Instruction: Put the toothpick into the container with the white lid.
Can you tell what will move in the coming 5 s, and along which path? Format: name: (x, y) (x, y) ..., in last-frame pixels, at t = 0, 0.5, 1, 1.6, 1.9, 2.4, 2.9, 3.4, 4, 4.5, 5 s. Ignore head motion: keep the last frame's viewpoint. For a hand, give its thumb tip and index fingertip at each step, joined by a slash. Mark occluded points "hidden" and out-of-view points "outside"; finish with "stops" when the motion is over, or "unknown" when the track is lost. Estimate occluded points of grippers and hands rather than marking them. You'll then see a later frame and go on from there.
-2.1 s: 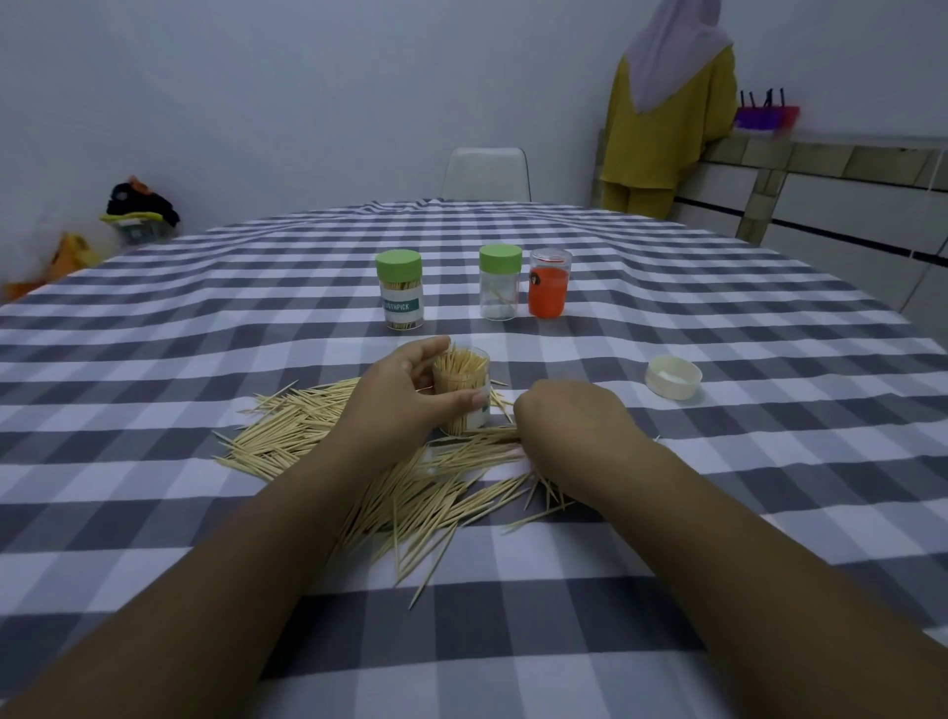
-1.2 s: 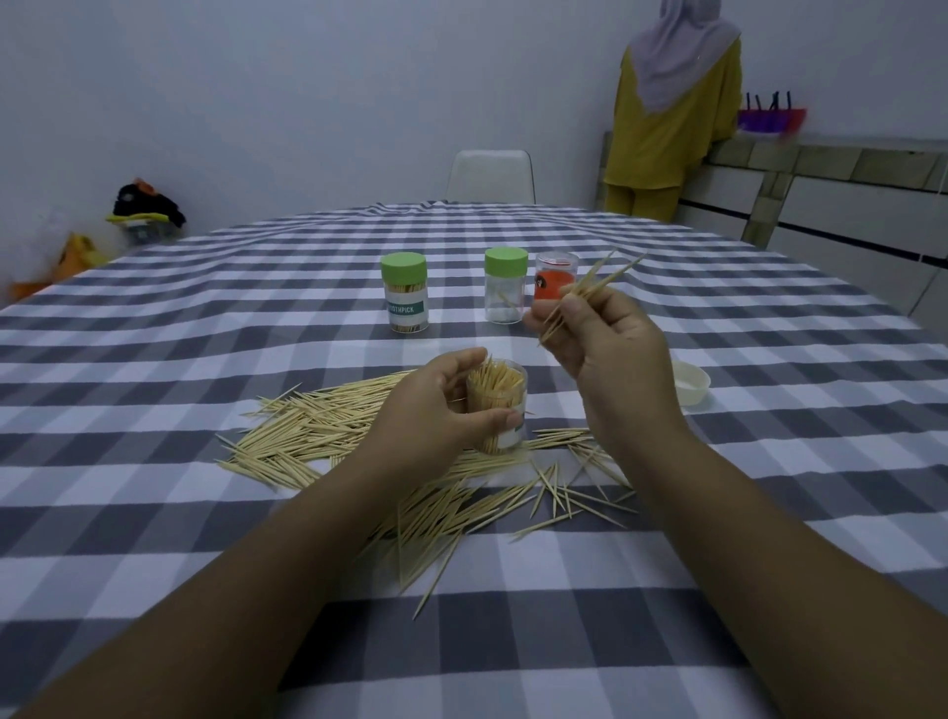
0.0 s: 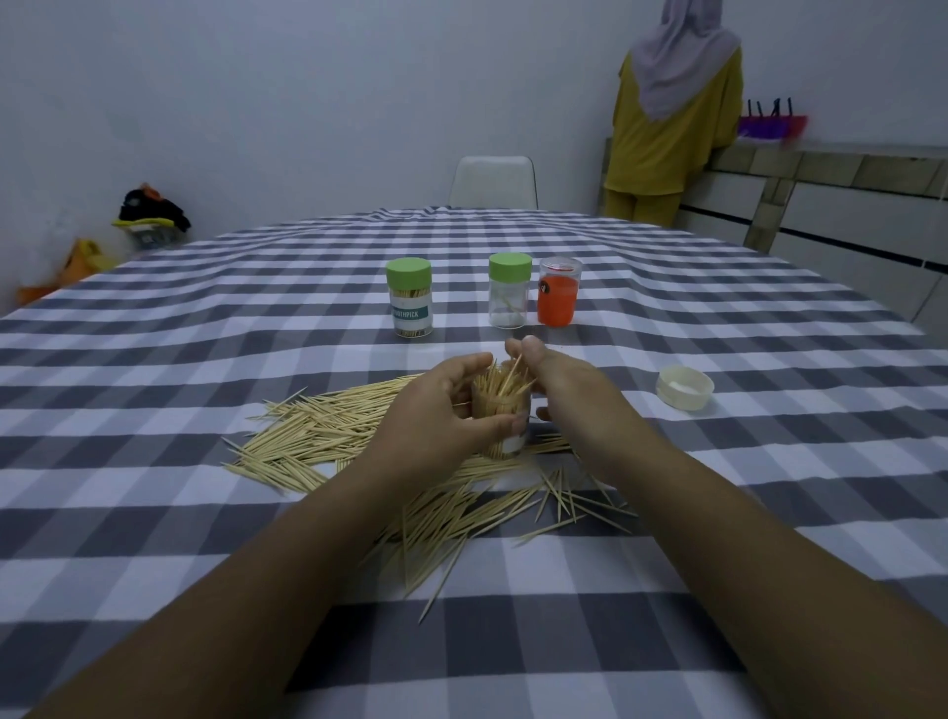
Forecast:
clear toothpick jar with white label: (502, 411) (499, 412) (489, 407) (477, 403) (477, 402) (479, 403) (499, 412) (497, 410) (486, 410) (482, 412) (497, 409)
small bunch of toothpicks: hidden hidden hidden (527, 446) (538, 444) (554, 380) (533, 328) hidden hidden hidden hidden
left hand: (526, 427)/(491, 349) (522, 423)/(503, 357) (514, 418)/(478, 343) (500, 409)/(465, 339) (501, 408)/(466, 338) (503, 410)/(467, 340) (523, 422)/(486, 345) (520, 420)/(487, 345) (505, 412)/(490, 353) (493, 414)/(479, 347) (518, 415)/(485, 341)
right hand: (525, 331)/(493, 341) (498, 359)/(480, 337) (527, 346)/(506, 328) (561, 447)/(538, 437) (562, 452)/(555, 438) (544, 376)/(544, 390) (522, 336)/(509, 336) (517, 341)/(507, 300) (493, 370)/(466, 345) (490, 381)/(466, 366) (593, 351)/(583, 368)

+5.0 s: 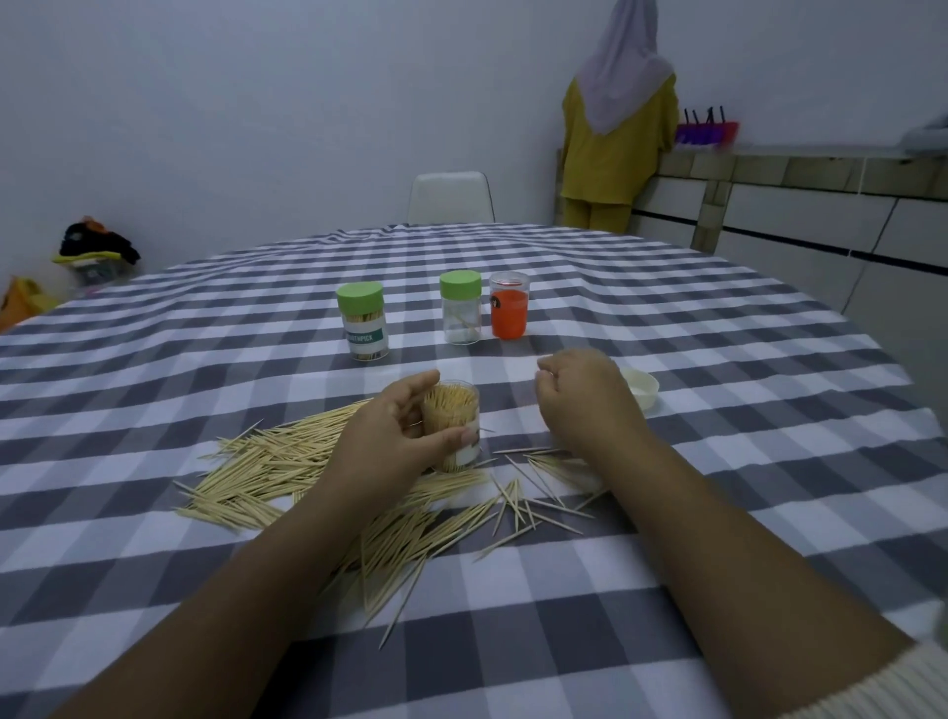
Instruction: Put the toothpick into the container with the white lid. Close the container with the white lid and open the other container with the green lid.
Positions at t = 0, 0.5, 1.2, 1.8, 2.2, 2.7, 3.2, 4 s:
clear toothpick jar with white label: (452, 427) (454, 428) (454, 427) (456, 434) (452, 434) (453, 436) (451, 430) (423, 345)
white lid: (638, 390) (662, 395) (449, 381) (447, 392) (444, 393) (447, 392) (446, 387) (416, 301)
left hand: (472, 431)/(437, 360) (474, 434)/(442, 362) (471, 442)/(458, 382) (468, 439)/(438, 357) (459, 437)/(432, 359) (463, 436)/(434, 358) (460, 430)/(431, 356) (445, 329)/(396, 284)
right hand: (542, 362)/(535, 379) (597, 378)/(606, 343) (441, 418)/(457, 372) (428, 403)/(454, 343) (423, 413)/(452, 357) (428, 401)/(448, 345) (424, 397)/(445, 353) (466, 293)/(481, 263)

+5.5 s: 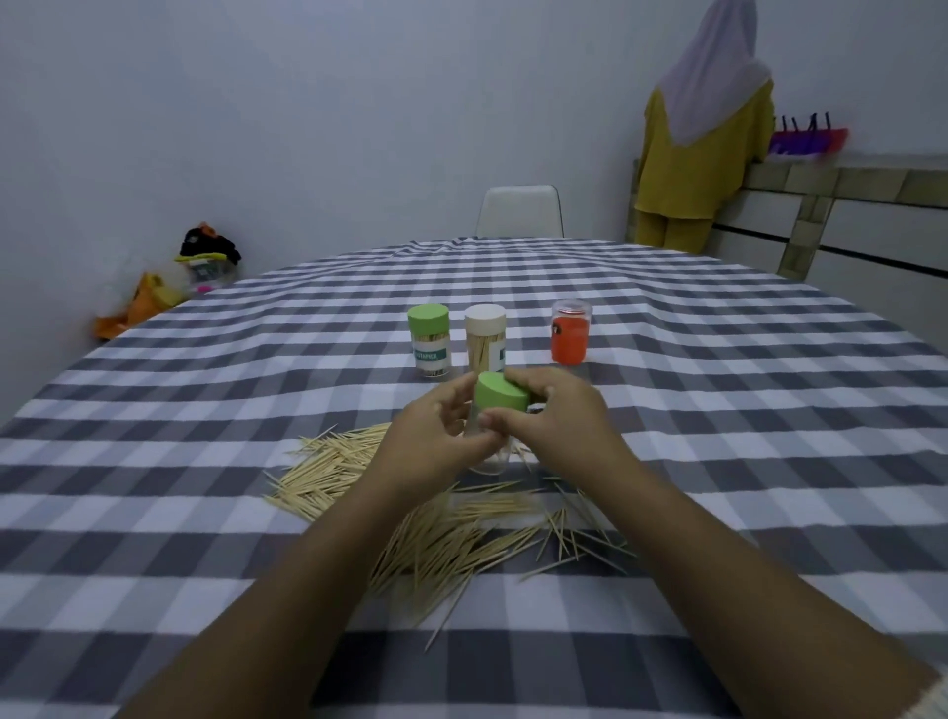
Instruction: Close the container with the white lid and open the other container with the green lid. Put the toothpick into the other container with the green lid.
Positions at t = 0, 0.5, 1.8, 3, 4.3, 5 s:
green lid: (502, 391) (484, 408) (492, 410) (595, 439) stops
small bunch of toothpicks: hidden hidden hidden (609, 504) (589, 501) (549, 500)
left hand: (507, 435)/(485, 372) (499, 450)/(497, 401) (510, 474)/(489, 382) (509, 474)/(481, 391) (494, 471)/(465, 390) (493, 470)/(463, 390)
right hand: (479, 411)/(503, 357) (463, 418)/(487, 387) (465, 429)/(496, 365) (575, 451)/(585, 403) (595, 518)/(574, 492) (527, 494)/(534, 465)

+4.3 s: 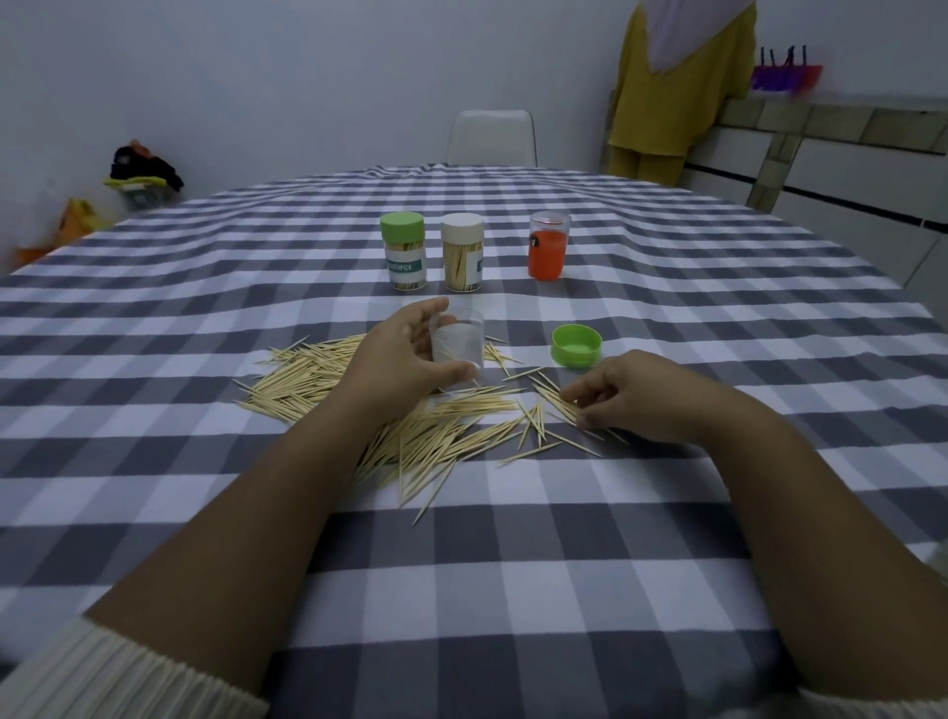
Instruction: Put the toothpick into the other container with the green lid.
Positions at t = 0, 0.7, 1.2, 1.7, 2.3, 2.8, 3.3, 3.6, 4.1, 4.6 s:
small bunch of toothpicks: (564, 402) (527, 402) (522, 387) (520, 350) (494, 274) (461, 364) hidden hidden hidden hidden
left hand: (475, 371)/(444, 295) (473, 371)/(441, 295) (473, 371)/(440, 295) (471, 367)/(436, 295) (478, 367)/(444, 291) (476, 374)/(446, 295) (437, 370)/(416, 304) (428, 383)/(405, 331) (392, 348)/(403, 341) (414, 370)/(401, 376)
right hand: (572, 412)/(551, 392) (506, 392)/(513, 369) (540, 405)/(538, 388) (539, 365)/(526, 359) (489, 264)/(472, 271) (472, 291)/(469, 267) (445, 352)/(464, 293) (446, 358)/(459, 293) (451, 357)/(455, 290) (451, 357)/(464, 299)

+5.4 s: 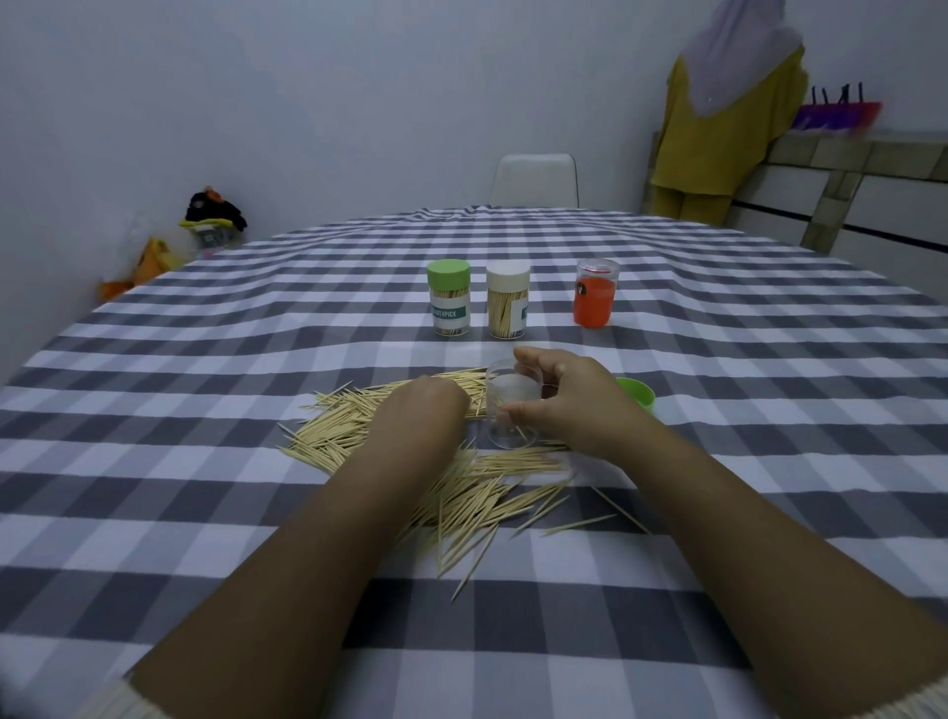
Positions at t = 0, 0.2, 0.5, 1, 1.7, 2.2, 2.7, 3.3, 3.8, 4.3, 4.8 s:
small bunch of toothpicks: hidden hidden (446, 362) (450, 303) (495, 376) hidden hidden hidden hidden hidden hidden
small bunch of toothpicks: hidden hidden hidden hidden hidden hidden (471, 382) (449, 336) (476, 327) hidden hidden
left hand: (441, 424)/(458, 407) (444, 424)/(458, 398) (447, 359)/(448, 340) (452, 295)/(456, 275) (494, 326)/(494, 303) (470, 385)/(469, 349) (453, 405)/(459, 393) (451, 332)/(449, 308) (476, 328)/(485, 307) (467, 324)/(486, 314) (464, 401)/(475, 384)

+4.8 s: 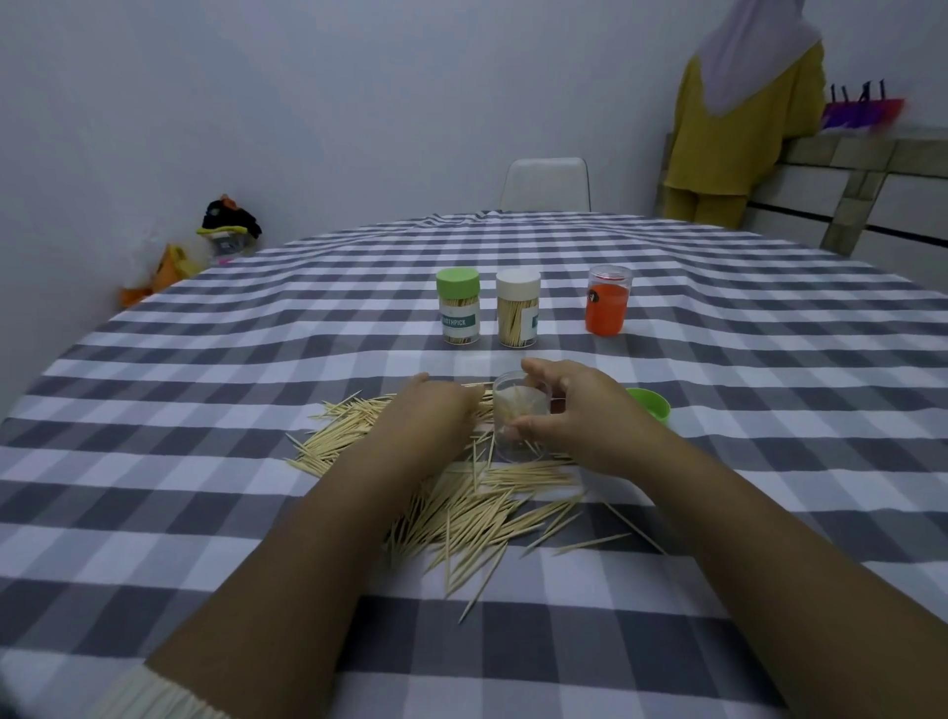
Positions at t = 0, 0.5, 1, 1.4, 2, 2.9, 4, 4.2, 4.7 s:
small bunch of toothpicks: hidden (481, 372) (440, 309) (485, 321) (507, 358) hidden hidden hidden hidden
small bunch of toothpicks: hidden hidden hidden hidden hidden hidden (442, 329) (450, 319) (477, 336)
left hand: (473, 412)/(485, 395) (470, 373)/(476, 348) (447, 311)/(450, 292) (488, 325)/(495, 307) (493, 341)/(499, 324) (470, 418)/(474, 361) (443, 320)/(447, 303) (445, 308)/(452, 292) (477, 324)/(484, 305)
right hand: (506, 423)/(518, 345) (506, 422)/(518, 346) (497, 422)/(511, 348) (493, 425)/(488, 392) (495, 424)/(497, 368) (499, 427)/(511, 349) (498, 423)/(509, 348) (497, 425)/(508, 347) (488, 429)/(491, 378)

